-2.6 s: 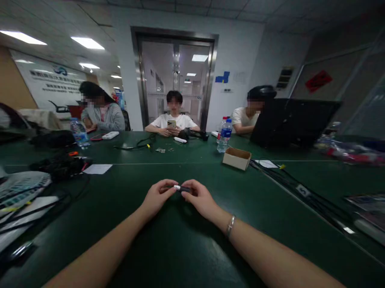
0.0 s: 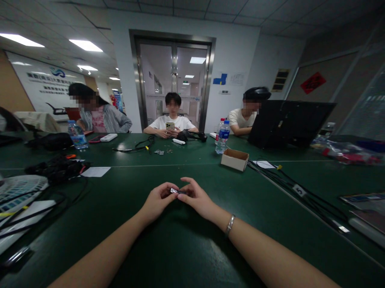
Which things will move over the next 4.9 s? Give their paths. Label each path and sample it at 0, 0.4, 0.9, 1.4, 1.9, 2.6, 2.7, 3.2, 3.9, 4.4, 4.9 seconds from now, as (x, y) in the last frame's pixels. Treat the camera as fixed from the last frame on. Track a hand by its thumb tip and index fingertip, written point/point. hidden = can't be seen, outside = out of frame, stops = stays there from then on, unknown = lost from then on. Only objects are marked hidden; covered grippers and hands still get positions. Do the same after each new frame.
small open cardboard box: (235, 160) (234, 159) (280, 199) (310, 212) (310, 212) (310, 212) (310, 212) (310, 212) (310, 212) hidden hidden
right hand: (179, 194)/(180, 180) (239, 165)/(238, 157) (286, 201)/(281, 201) (227, 204)/(219, 192) (180, 202)/(177, 192) (181, 200)/(177, 195) (180, 201)/(178, 196) (180, 202)/(178, 189) (187, 203)/(182, 191) unknown

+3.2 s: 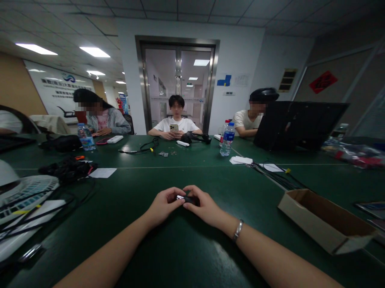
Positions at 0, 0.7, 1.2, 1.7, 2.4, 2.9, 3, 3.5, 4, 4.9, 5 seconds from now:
small open cardboard box: (323, 220) (323, 220) hidden hidden (256, 171) stops

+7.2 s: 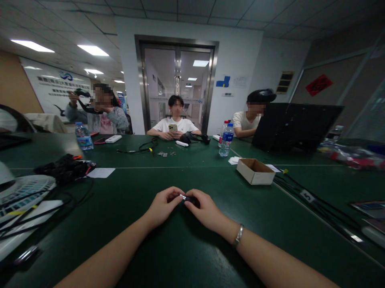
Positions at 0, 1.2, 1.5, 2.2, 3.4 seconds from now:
small black and silver clip: (186, 198) (187, 198) (187, 199) (187, 199) (185, 206)
left hand: (184, 198)/(185, 196) (184, 198)/(185, 197) (183, 194)/(181, 202) (184, 199)/(184, 195) (185, 198)/(181, 210)
right hand: (186, 203)/(183, 199) (187, 203)/(184, 199) (186, 203)/(184, 199) (187, 203)/(184, 199) (186, 211)/(182, 207)

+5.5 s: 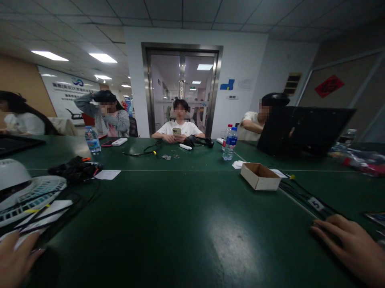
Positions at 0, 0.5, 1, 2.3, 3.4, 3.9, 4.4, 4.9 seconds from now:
small black and silver clip: hidden hidden (188, 199) (189, 191) (189, 195) stops

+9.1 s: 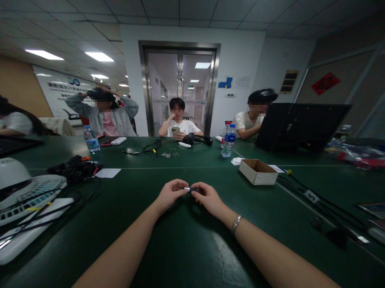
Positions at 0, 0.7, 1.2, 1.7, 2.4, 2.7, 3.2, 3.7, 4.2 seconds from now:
left hand: (189, 192)/(188, 186) (188, 186)/(187, 189) (189, 190)/(188, 185) (187, 185)/(185, 191) (188, 189)/(188, 187) (187, 186)/(187, 189) (187, 184)/(184, 193) (186, 184)/(183, 198) (188, 186)/(186, 192)

